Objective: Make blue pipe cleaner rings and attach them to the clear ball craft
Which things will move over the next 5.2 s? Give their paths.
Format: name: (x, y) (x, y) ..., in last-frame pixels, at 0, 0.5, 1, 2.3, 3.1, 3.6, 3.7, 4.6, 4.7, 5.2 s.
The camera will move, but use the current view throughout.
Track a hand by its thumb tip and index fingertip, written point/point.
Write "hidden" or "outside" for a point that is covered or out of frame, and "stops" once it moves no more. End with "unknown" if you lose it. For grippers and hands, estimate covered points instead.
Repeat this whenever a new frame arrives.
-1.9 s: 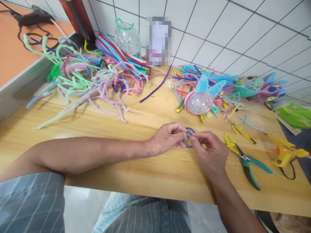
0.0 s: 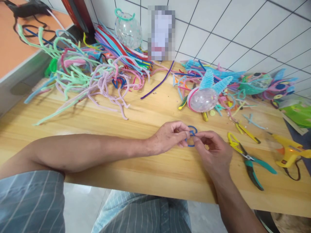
left hand: (192, 135)/(189, 134) (192, 136)/(188, 135) (191, 135)/(189, 135) (195, 137)/(190, 136) (198, 138)/(189, 136) (198, 134)/(188, 133) (198, 134)/(189, 134) (194, 135)/(189, 135) stops

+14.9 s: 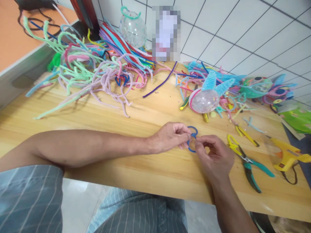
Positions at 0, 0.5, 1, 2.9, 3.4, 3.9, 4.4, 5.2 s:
linked blue pipe cleaner rings: (192, 138) (193, 138) (192, 138) (196, 140) (201, 139) (198, 135) (200, 135) (201, 136)
left hand: (192, 136)/(190, 138) (192, 137)/(190, 138) (192, 137)/(190, 138) (199, 138)/(193, 139) (205, 131)/(196, 131) (201, 128)/(193, 129) (205, 129)/(194, 131) (204, 133)/(195, 135)
right hand: (197, 142)/(195, 142) (198, 141)/(197, 140) (198, 141)/(197, 141) (201, 141)/(202, 140) unknown

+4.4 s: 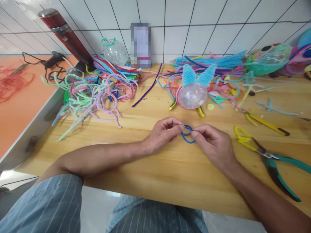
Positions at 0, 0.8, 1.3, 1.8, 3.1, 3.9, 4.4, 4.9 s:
left hand: (187, 127)/(182, 130) (189, 131)/(185, 134) (188, 129)/(183, 134) (187, 128)/(182, 133) (187, 132)/(184, 138) (190, 130)/(183, 137) (185, 125)/(179, 133) (188, 129)/(181, 135)
right hand: (193, 132)/(192, 136) (194, 132)/(195, 135) (195, 131)/(194, 135) (194, 131)/(193, 130) (191, 132)/(192, 136) (195, 131)/(193, 131) (204, 125)/(199, 125) (196, 131)/(194, 131)

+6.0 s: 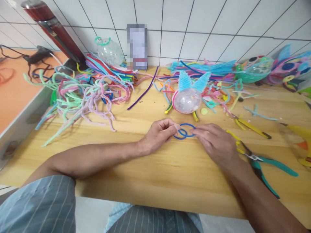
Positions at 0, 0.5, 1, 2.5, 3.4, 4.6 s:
linked blue pipe cleaner rings: (184, 131) (184, 131) (185, 132) (192, 130) (184, 126) (183, 130)
left hand: (183, 126)/(176, 133) (183, 126)/(175, 132) (183, 127)/(175, 134) (190, 136)/(185, 138) (186, 124)/(181, 129) (183, 123)/(176, 133)
right hand: (196, 133)/(188, 135) (194, 135)/(187, 135) (196, 134)/(188, 134) (197, 129)/(195, 124) (189, 132)/(190, 137) (193, 134)/(195, 139)

